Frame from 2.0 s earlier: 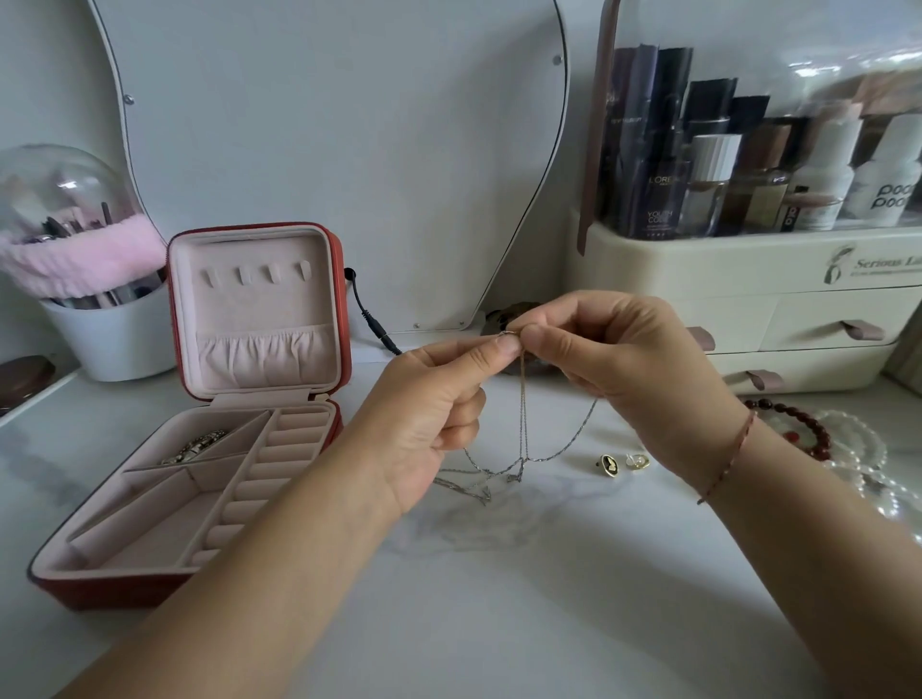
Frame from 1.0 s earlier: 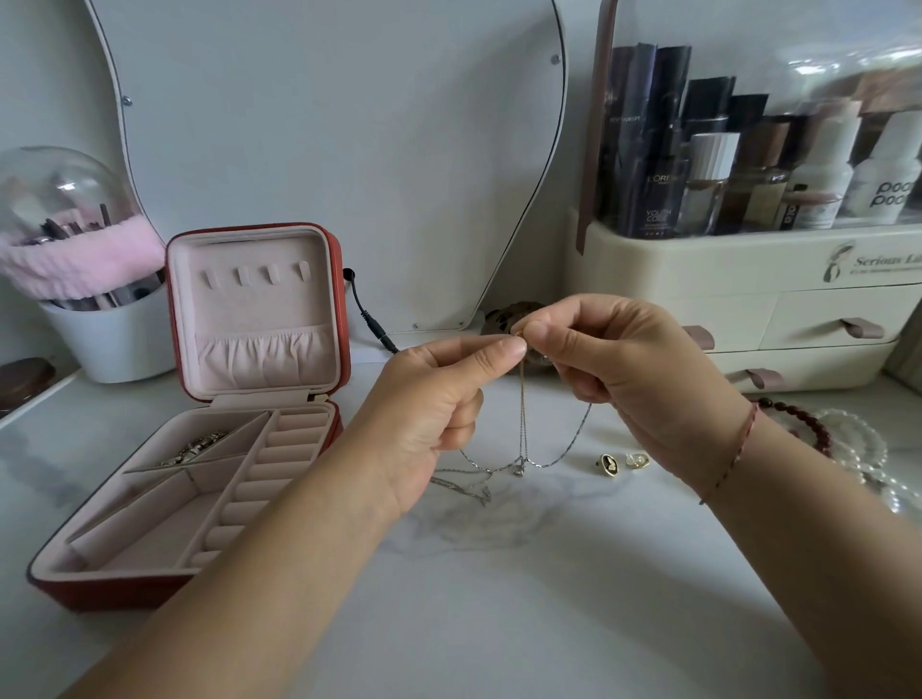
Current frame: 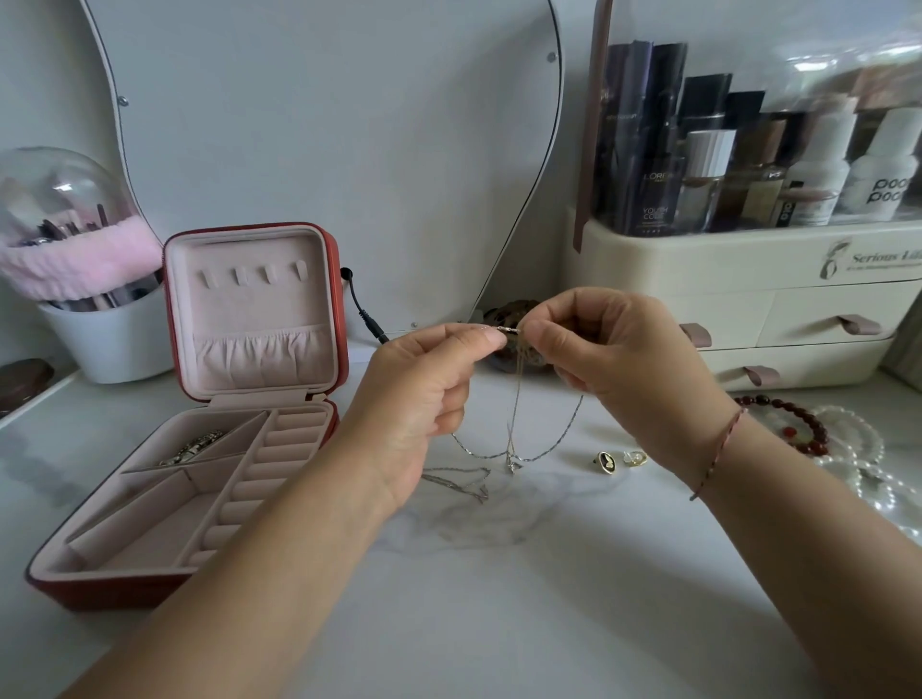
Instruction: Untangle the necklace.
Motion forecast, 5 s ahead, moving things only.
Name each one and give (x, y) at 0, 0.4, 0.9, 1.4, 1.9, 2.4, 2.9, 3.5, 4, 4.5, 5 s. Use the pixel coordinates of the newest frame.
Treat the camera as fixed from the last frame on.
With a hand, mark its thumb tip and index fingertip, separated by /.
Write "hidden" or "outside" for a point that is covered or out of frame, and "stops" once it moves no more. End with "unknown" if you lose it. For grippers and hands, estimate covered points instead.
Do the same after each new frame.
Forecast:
tangled thin chain necklace with pendant: (516, 399) (519, 396) (510, 402) (517, 398) (520, 399) (516, 396) (529, 396) (518, 402) (526, 402) (536, 405) (539, 396)
left hand: (497, 339)/(501, 349) (482, 317)/(516, 330) (505, 349)/(503, 353) (502, 333)/(514, 334) (516, 353)/(528, 346) (495, 346)/(501, 349) (495, 355)/(488, 361) (503, 336)/(503, 346) (516, 349)/(497, 352) (503, 341)/(499, 345) (494, 329)/(488, 338)
right hand: (524, 323)/(525, 340) (526, 324)/(520, 330) (512, 333)/(512, 338) (526, 320)/(525, 332) (524, 317)/(525, 332) (525, 324)/(533, 335) (549, 306)/(551, 324) (507, 341)/(515, 341) (522, 334)/(531, 341) (544, 319)/(547, 339) (554, 299)/(552, 334)

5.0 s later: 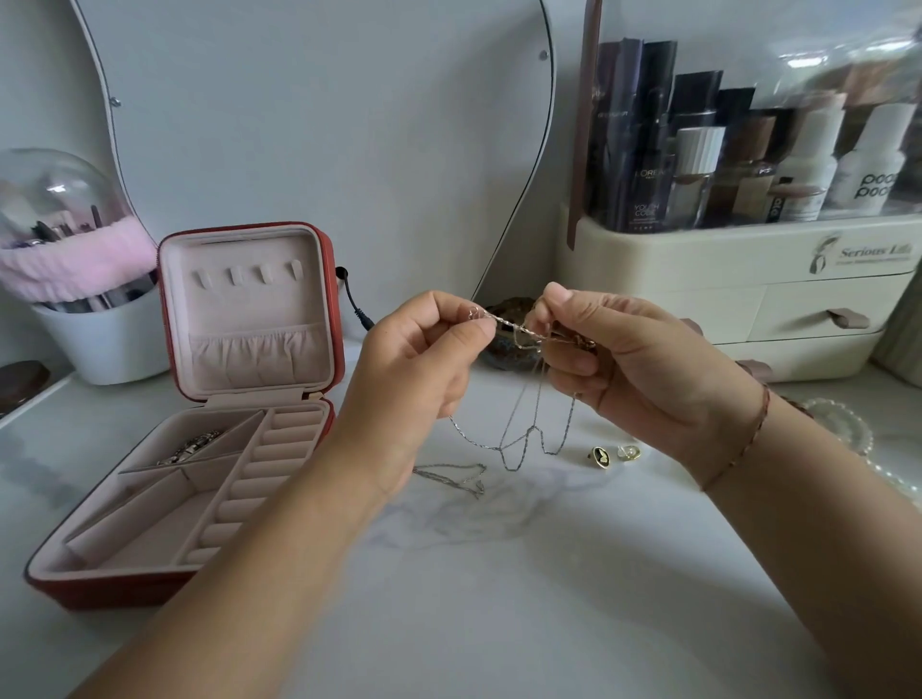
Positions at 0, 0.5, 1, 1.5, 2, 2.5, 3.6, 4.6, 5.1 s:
tangled thin chain necklace with pendant: (533, 392) (540, 395) (544, 402) (544, 410) (539, 413) (535, 410) (514, 404) (537, 397) (536, 396)
left hand: (487, 326)/(482, 334) (481, 321)/(477, 337) (511, 341)/(478, 342) (532, 363)/(495, 358) (533, 375)/(520, 386) (518, 363)/(511, 367) (493, 341)/(467, 358) (517, 376)/(513, 376) (491, 340)/(482, 354)
right hand: (546, 296)/(545, 330) (551, 292)/(550, 324) (545, 296)/(541, 331) (541, 303)/(534, 338) (547, 296)/(542, 326) (539, 302)/(531, 333) (518, 317)/(523, 337) (533, 319)/(538, 322) (535, 332)/(538, 329)

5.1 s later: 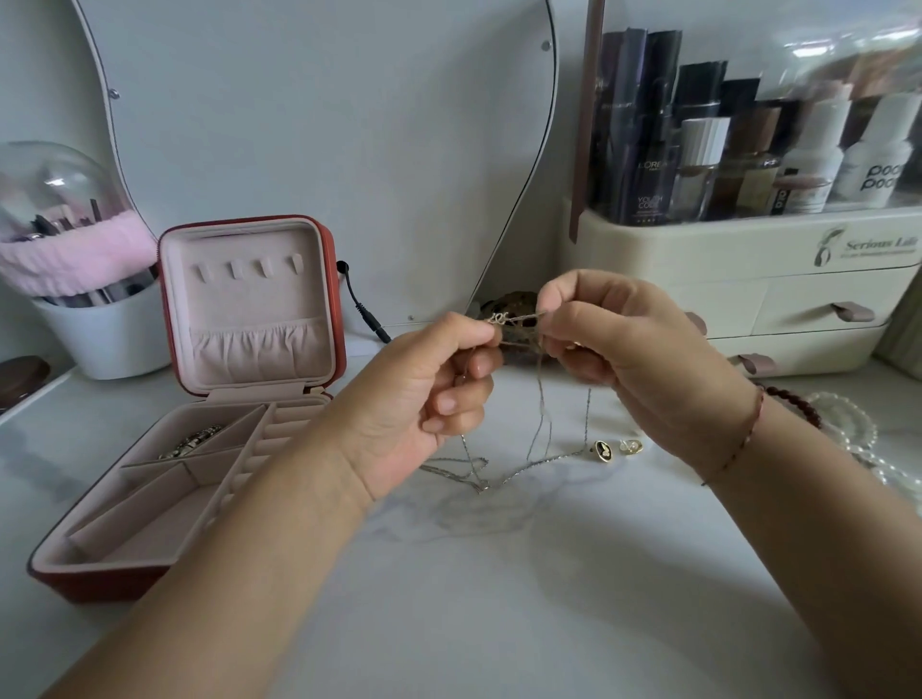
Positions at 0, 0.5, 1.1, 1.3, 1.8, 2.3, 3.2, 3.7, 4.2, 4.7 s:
tangled thin chain necklace with pendant: (539, 389) (530, 398) (533, 394) (540, 395) (540, 409) (542, 403) (545, 408) (535, 408) (534, 406) (538, 412)
left hand: (494, 333)/(484, 347) (495, 336)/(487, 345) (496, 338)/(492, 353) (508, 349)/(500, 364) (543, 386)/(553, 402) (535, 343)/(560, 374) (502, 345)/(521, 357) (489, 326)/(520, 327) (489, 326)/(513, 320) (490, 329)/(482, 331)
right hand: (538, 324)/(541, 321) (508, 331)/(524, 350) (525, 323)/(528, 330) (529, 318)/(531, 322) (509, 344)/(504, 353) (522, 326)/(526, 339) (502, 342)/(504, 338) (494, 355)/(505, 340) (494, 336)/(499, 343) (484, 359)/(484, 350)

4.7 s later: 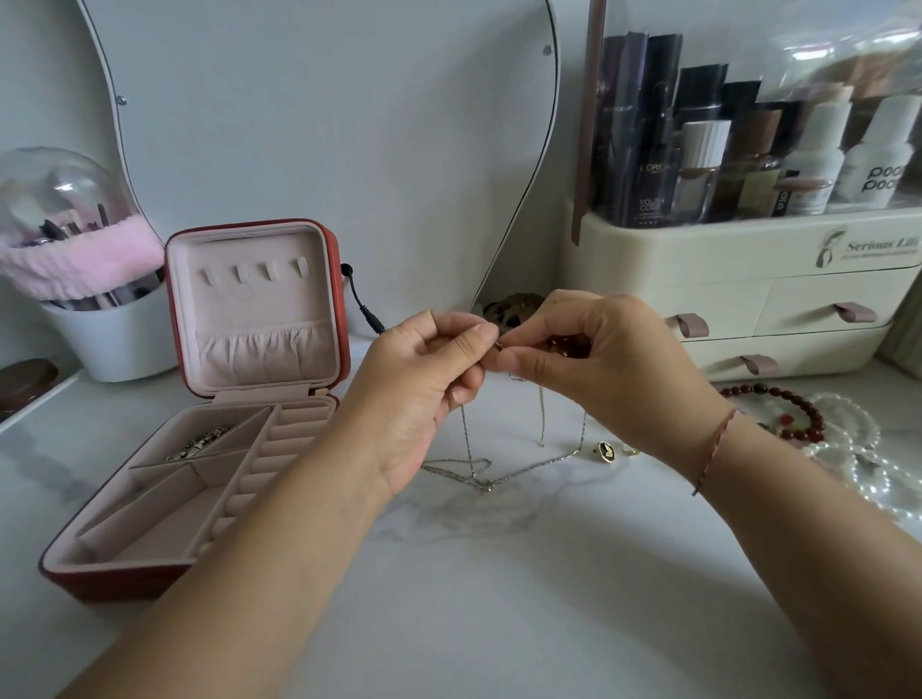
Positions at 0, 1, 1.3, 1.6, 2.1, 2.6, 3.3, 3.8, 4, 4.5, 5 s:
tangled thin chain necklace with pendant: (542, 414) (560, 386) (546, 356) (519, 331) (504, 317) (495, 294) (509, 281) (533, 310) (534, 330) (534, 352) (524, 357)
left hand: (493, 331)/(486, 333) (506, 387)/(555, 364) (425, 276)/(417, 320) (379, 249)/(394, 268) (373, 247)/(410, 219) (311, 277)/(321, 275) (439, 339)/(394, 356) (486, 361)/(510, 361) (524, 381)/(543, 363) (558, 292)/(569, 302) (522, 322)/(528, 318)
right hand: (488, 361)/(488, 352) (547, 293)/(551, 313) (554, 286)/(549, 307) (545, 313)/(555, 333) (587, 322)/(563, 308) (565, 286)/(566, 303) (591, 192)/(560, 202) (523, 203)/(541, 215) (521, 223)/(529, 237) (526, 253)/(520, 252) (540, 268)/(527, 268)

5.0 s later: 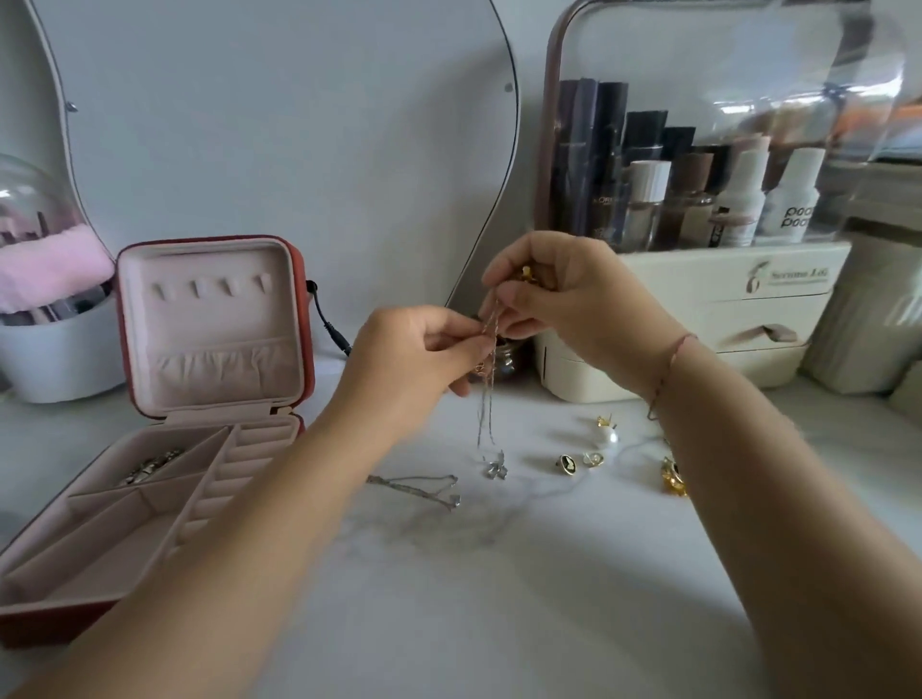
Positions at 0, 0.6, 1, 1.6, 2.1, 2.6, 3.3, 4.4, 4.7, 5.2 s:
tangled thin chain necklace with pendant: (488, 375) (505, 367) (506, 369) (497, 329) (489, 355) (482, 368) (482, 368) (507, 376) (508, 377) (497, 377)
left hand: (487, 341)/(492, 337) (498, 355)/(502, 348) (493, 350)/(495, 357) (451, 309)/(458, 332) (475, 322)/(488, 338) (472, 315)/(478, 317) (465, 311)/(467, 328) (505, 343)/(502, 337) (505, 333)/(503, 353) (502, 344)/(495, 357)
right hand: (504, 290)/(491, 290) (523, 285)/(512, 280) (525, 286)/(509, 285) (536, 272)/(531, 265) (518, 272)/(515, 270) (496, 294)/(494, 290) (498, 293)/(494, 292) (510, 274)/(514, 279) (509, 274)/(513, 279) (496, 285)/(496, 287)

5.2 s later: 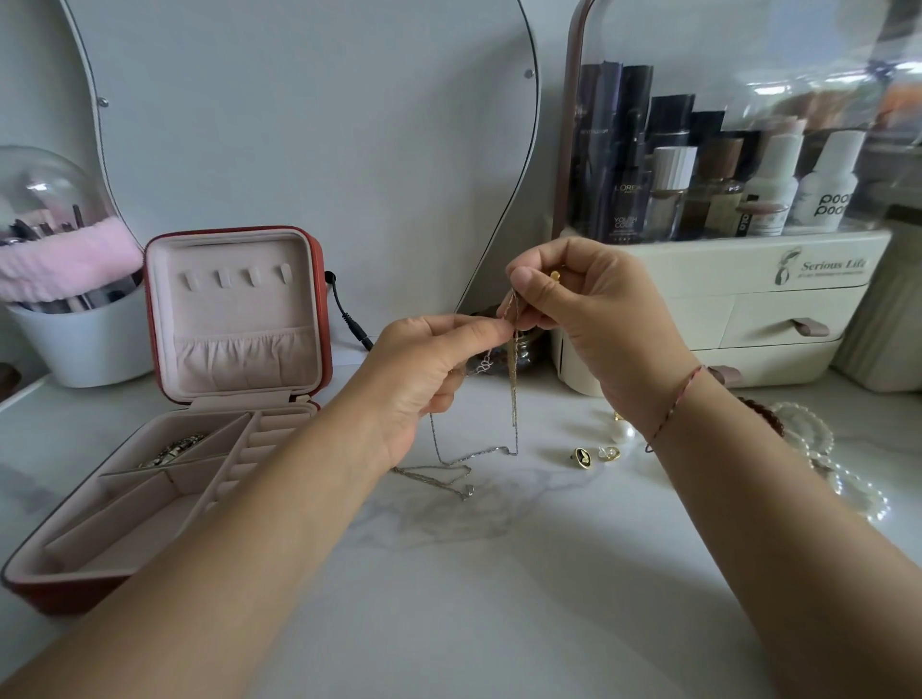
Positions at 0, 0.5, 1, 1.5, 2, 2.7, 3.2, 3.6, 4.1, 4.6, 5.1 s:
tangled thin chain necklace with pendant: (511, 368) (521, 363) (526, 350) (521, 352) (523, 346) (556, 339) (525, 352) (530, 356) (525, 370) (524, 384) (504, 333)
left hand: (517, 334)/(510, 347) (504, 340)/(490, 347) (504, 342)/(499, 340) (495, 333)/(473, 352) (482, 327)/(500, 349) (510, 428)/(514, 429) (513, 418)/(522, 396) (524, 318)/(539, 328) (509, 324)/(513, 328) (520, 338)/(519, 339) (474, 311)/(475, 322)
right hand: (512, 274)/(512, 276) (527, 267)/(525, 273) (549, 270)/(548, 272) (540, 274)/(545, 275) (560, 244)/(584, 257) (582, 212)/(592, 219) (546, 252)/(539, 225) (549, 249)/(544, 229) (535, 267)/(528, 262) (520, 281)/(514, 285) (577, 272)/(580, 285)

